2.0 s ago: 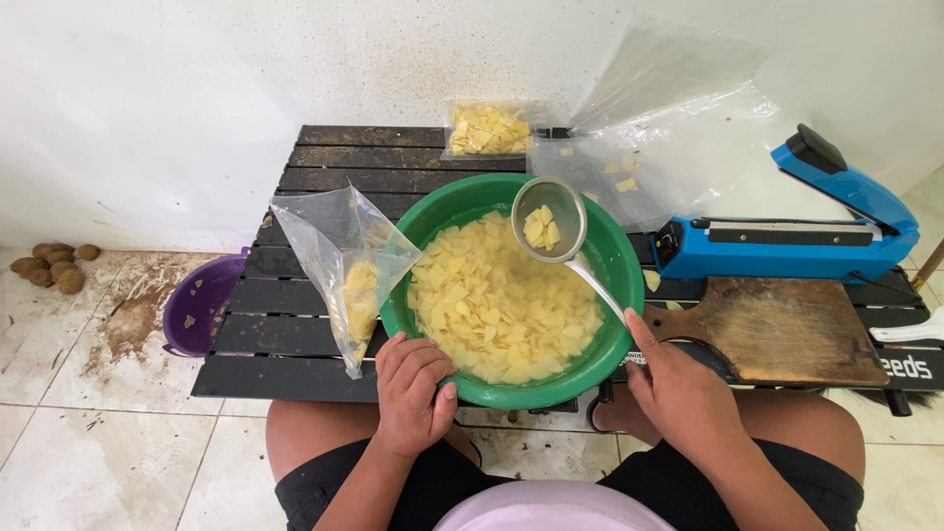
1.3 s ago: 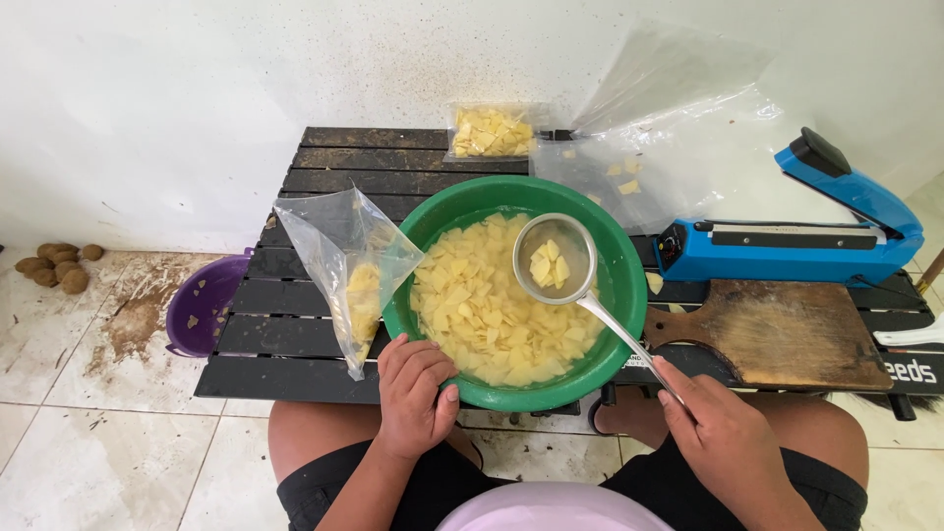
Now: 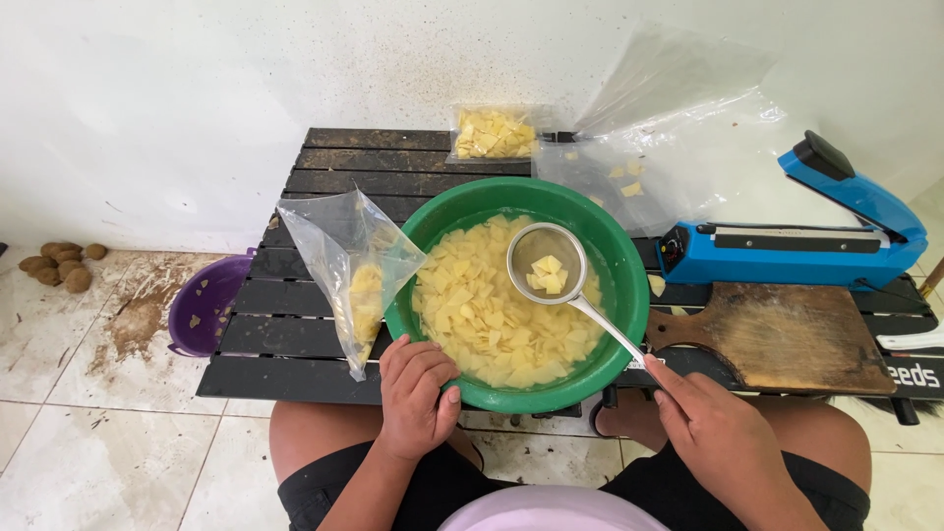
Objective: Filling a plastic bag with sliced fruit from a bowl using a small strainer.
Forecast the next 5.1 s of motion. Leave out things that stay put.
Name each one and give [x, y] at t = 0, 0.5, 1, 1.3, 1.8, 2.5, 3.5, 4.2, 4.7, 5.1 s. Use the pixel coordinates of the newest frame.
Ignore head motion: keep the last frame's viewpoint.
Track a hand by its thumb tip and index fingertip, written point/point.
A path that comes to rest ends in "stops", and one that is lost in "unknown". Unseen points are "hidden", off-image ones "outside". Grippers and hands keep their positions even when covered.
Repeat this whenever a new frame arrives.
right hand: [665, 403]/[651, 358] [674, 407]/[665, 358] [665, 408]/[654, 361] [674, 409]/[674, 353] [666, 409]/[653, 363] [670, 407]/[650, 362] [669, 411]/[652, 366] [665, 406]/[652, 363] [672, 400]/[667, 365] [675, 401]/[670, 369]

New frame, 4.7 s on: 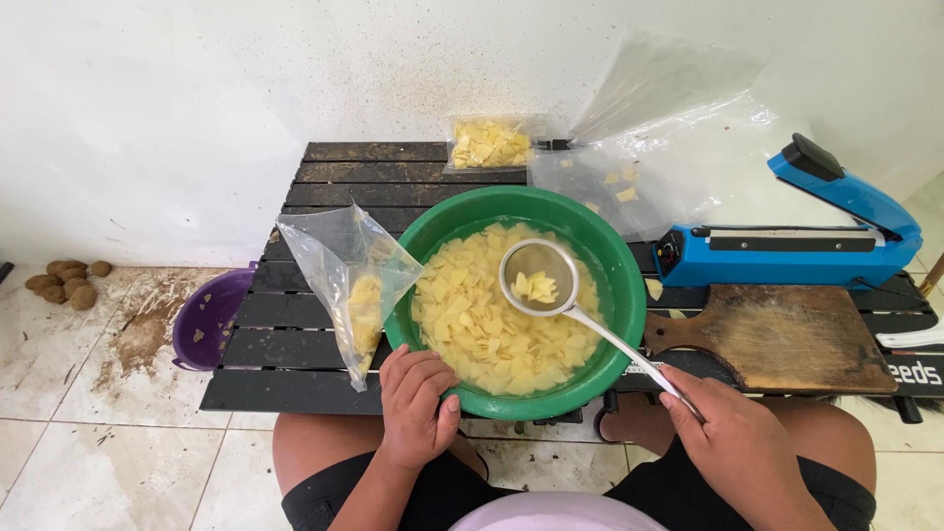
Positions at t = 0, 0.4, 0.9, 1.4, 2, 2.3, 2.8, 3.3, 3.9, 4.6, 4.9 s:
small metal strainer: [561, 301] [562, 295] [564, 293] [446, 205] [372, 219] [370, 229] [375, 234] [466, 202] [495, 315] [579, 304] [577, 305]
left hand: [461, 392]/[458, 379] [461, 393]/[458, 380] [460, 392]/[458, 379] [460, 393]/[457, 379] [461, 394]/[459, 381] [461, 393]/[457, 380] [461, 394]/[458, 380] [460, 392]/[449, 370] [456, 392]/[448, 369] [374, 369]/[339, 358] [364, 333]/[336, 327]
right hand: [671, 403]/[665, 368] [674, 404]/[669, 371] [678, 398]/[681, 366] [592, 332]/[584, 289] [556, 342]/[518, 295] [552, 348]/[516, 303] [556, 353]/[522, 308] [628, 339]/[615, 290] [632, 399]/[614, 348] [716, 390]/[694, 361] [711, 390]/[694, 364]

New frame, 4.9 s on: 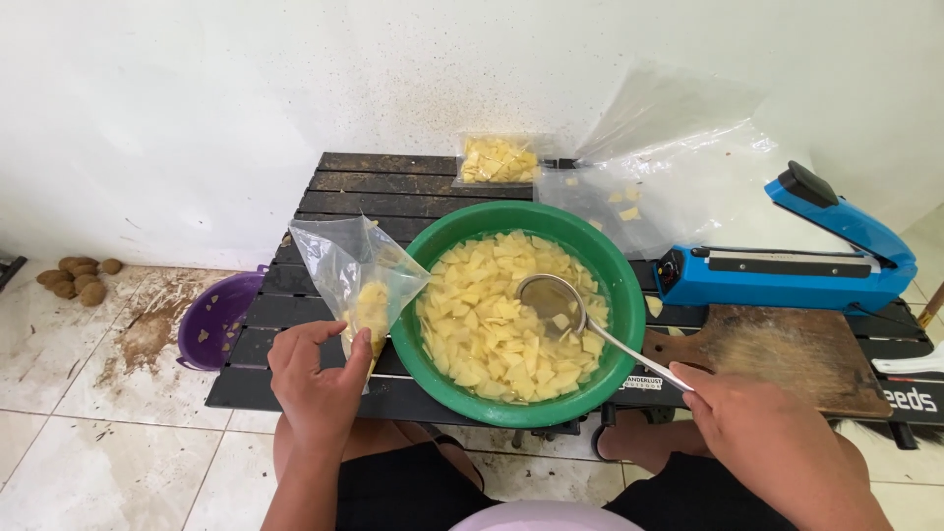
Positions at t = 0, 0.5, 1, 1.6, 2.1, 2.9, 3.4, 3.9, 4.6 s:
small metal strainer: [575, 316] [540, 335] [560, 299] stops
left hand: [367, 336]/[340, 329] [352, 346]/[343, 347] [447, 384]/[440, 369] [456, 384]/[450, 381] stops
right hand: [703, 402]/[687, 376] [658, 395]/[641, 372] [678, 376]/[668, 345] [683, 384]/[676, 350] [673, 391]/[673, 358] [664, 399]/[660, 369] stops

